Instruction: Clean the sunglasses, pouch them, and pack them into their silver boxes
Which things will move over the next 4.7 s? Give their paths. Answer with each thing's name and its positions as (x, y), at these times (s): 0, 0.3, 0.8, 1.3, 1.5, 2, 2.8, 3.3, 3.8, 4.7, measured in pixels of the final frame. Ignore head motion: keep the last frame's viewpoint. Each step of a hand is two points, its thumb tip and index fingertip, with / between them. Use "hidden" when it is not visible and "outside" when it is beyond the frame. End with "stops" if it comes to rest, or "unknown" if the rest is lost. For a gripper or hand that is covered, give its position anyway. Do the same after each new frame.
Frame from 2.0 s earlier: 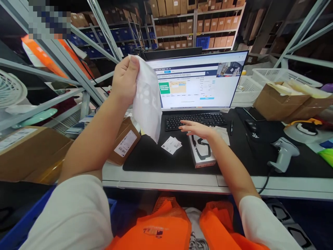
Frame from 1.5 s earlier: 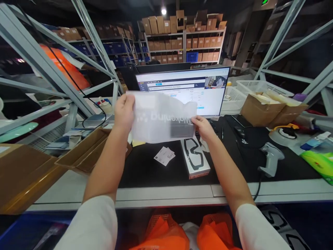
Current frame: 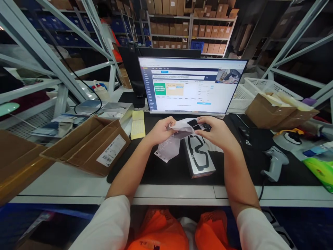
frosted plastic zip bag: (176, 135) (181, 134) (184, 139) (165, 161) stops
black fabric headband: (188, 128) (195, 127) (214, 112) (200, 125) (195, 125) (182, 132) (198, 127) (198, 131) (184, 126) (186, 138)
left hand: (179, 130)/(172, 129) (178, 130)/(171, 129) (178, 131)/(177, 122) (184, 134)/(183, 115) (187, 132)/(188, 124) (182, 125)/(179, 129) (191, 135)/(193, 128) (193, 135)/(192, 135) (177, 117)/(182, 118) (188, 127)/(185, 127)
right hand: (195, 131)/(195, 123) (196, 128)/(194, 124) (229, 110)/(229, 113) (208, 114)/(205, 115) (200, 116)/(196, 117) (192, 124)/(188, 119) (208, 110)/(205, 112) (209, 109)/(208, 114) (191, 130)/(187, 119) (190, 128)/(189, 129)

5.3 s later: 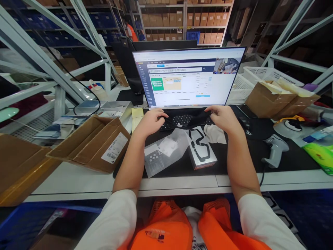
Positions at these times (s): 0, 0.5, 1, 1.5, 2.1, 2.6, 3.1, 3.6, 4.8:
black fabric headband: (187, 118) (185, 121) (186, 119) (184, 124) (184, 122) (185, 118) (189, 118) (198, 136) (195, 130)
left hand: (162, 119)/(169, 119) (160, 116)/(157, 119) (160, 116)/(154, 117) (162, 117)/(156, 121) (154, 112)/(156, 114) (163, 113)/(160, 107) (169, 115)/(165, 106) (182, 130)/(182, 124) (182, 130)/(183, 127)
right hand: (213, 115)/(204, 113) (210, 116)/(218, 120) (210, 115)/(216, 117) (204, 120)/(215, 122) (211, 110)/(214, 116) (209, 118)/(215, 116) (213, 121)/(209, 111) (218, 141)/(213, 134) (216, 126)/(212, 124)

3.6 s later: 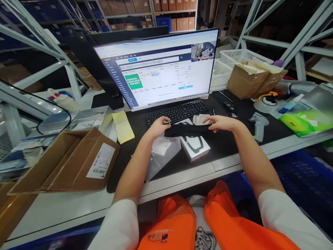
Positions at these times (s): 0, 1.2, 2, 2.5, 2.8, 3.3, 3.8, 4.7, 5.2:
frosted plastic zip bag: (163, 153) (163, 153) (157, 153) (154, 151) (162, 161) (162, 165) (161, 161) (164, 166) (153, 171)
black fabric headband: (188, 129) (184, 124) (197, 98) (194, 91) (188, 98) (180, 136) (181, 137) (183, 140) (182, 130)
left hand: (171, 126)/(170, 121) (171, 126)/(172, 122) (171, 128)/(172, 128) (157, 117)/(160, 115) (167, 119)/(170, 119) (175, 120)/(177, 121) (175, 121)/(176, 123) (177, 124)/(178, 125) (174, 127)/(172, 129)
right hand: (208, 130)/(202, 124) (203, 115)/(200, 114) (203, 80)/(206, 84) (201, 69)/(205, 74) (194, 78)/(194, 81) (178, 117)/(186, 120) (177, 118)/(185, 120) (181, 125)/(190, 124) (184, 109)/(186, 110)

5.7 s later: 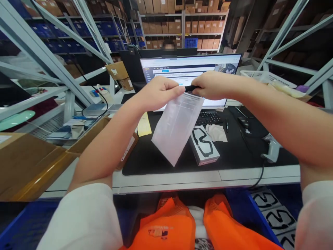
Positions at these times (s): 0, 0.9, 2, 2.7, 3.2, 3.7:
frosted plastic zip bag: (178, 127) (185, 125) (183, 122) (182, 124) (183, 121) (190, 99)
black fabric headband: (185, 111) (196, 74) (181, 43) (199, 71) (185, 115) (190, 104)
left hand: (185, 91)/(173, 102) (185, 112)/(173, 119) (184, 109)/(176, 114) (184, 108)/(175, 114) (186, 104)/(178, 111) (156, 112)/(150, 107)
right hand: (192, 93)/(195, 94) (208, 52)/(211, 56) outside/(203, 10) (211, 44)/(212, 46) (190, 102)/(195, 105) (196, 92)/(202, 94)

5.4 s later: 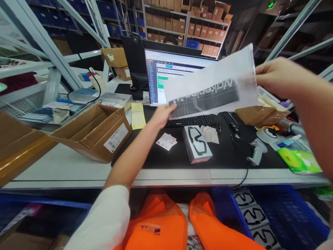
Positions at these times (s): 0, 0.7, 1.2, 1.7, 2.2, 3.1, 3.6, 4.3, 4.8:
frosted plastic zip bag: (211, 87) (194, 104) (196, 142) (200, 142) (199, 133) (185, 130) (192, 111) (166, 112) (163, 113)
black fabric headband: (206, 99) (186, 114) (195, 147) (199, 146) (199, 137) (189, 137) (194, 123) (167, 123) (163, 122)
gray handheld barcode scanner: (258, 150) (258, 150) (258, 150) (258, 150) (258, 150) (260, 151) (269, 150) (225, 144) (248, 142)
left hand: (179, 102)/(178, 105) (172, 100)/(168, 102) (177, 129)/(174, 132) (215, 127)/(214, 127) (212, 115)/(210, 118) (188, 115)/(190, 117) (185, 102)/(187, 101) (168, 90)/(170, 94) (167, 91)/(169, 98)

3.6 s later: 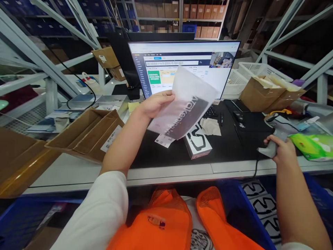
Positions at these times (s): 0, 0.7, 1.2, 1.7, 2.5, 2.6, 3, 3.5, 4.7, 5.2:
frosted plastic zip bag: (183, 104) (156, 109) (153, 110) (141, 109) (156, 109) (153, 112) (210, 109) (261, 102) (328, 107) hidden
black fabric headband: (187, 117) (158, 120) (155, 120) (143, 119) (160, 124) (155, 124) (205, 114) (248, 105) hidden hidden
gray handheld barcode scanner: (277, 138) (222, 137) (249, 131) (253, 135) (256, 138) stops
left hand: (174, 96)/(177, 94) (154, 84)/(156, 89) (154, 86)/(158, 93) (143, 83)/(143, 92) (169, 91)/(165, 95) (169, 91)/(163, 96) (179, 91)/(195, 96) (259, 97)/(248, 102) unknown
right hand: (269, 137)/(274, 137) (220, 148)/(215, 140) (238, 142)/(237, 138) unknown

